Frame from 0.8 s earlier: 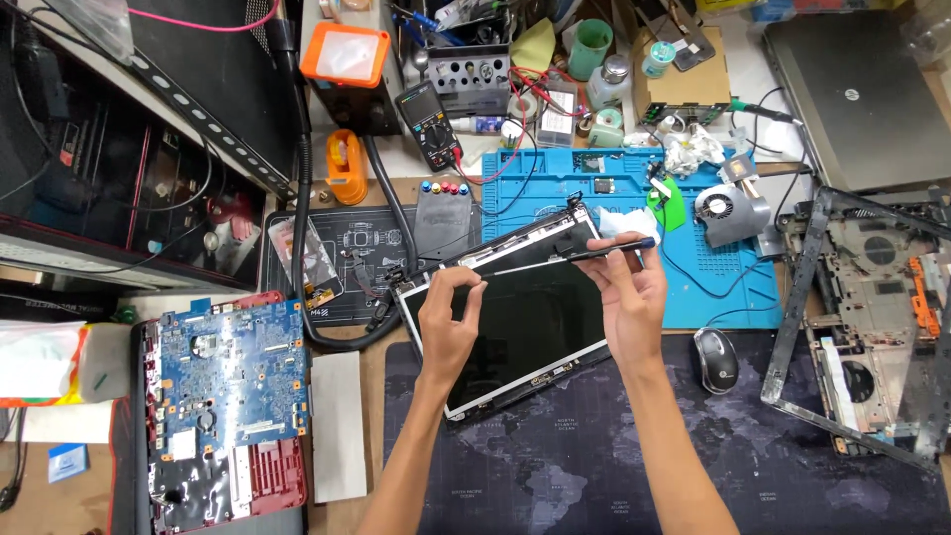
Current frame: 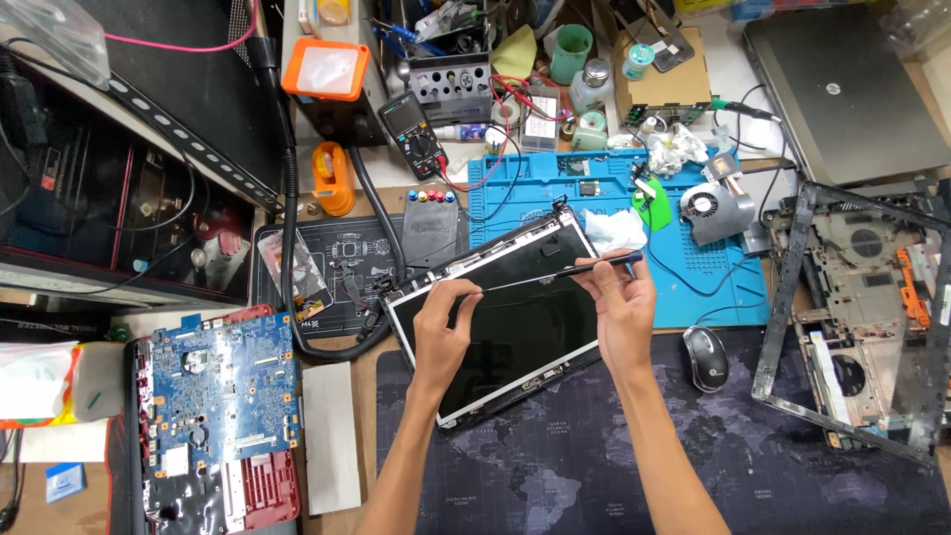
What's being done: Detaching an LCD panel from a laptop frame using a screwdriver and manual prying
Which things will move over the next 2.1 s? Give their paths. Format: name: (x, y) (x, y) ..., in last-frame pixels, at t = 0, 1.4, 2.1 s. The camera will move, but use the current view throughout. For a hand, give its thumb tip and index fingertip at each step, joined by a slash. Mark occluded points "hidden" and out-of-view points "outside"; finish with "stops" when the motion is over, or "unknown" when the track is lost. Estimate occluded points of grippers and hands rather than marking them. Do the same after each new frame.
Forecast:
black-handled screwdriver: (574, 270) (678, 331) (682, 325)
left hand: (475, 296)/(480, 293) (623, 345)/(624, 318) (616, 356)/(625, 337)
right hand: (603, 265)/(608, 256) (684, 330)/(710, 323) (694, 323)/(703, 322)

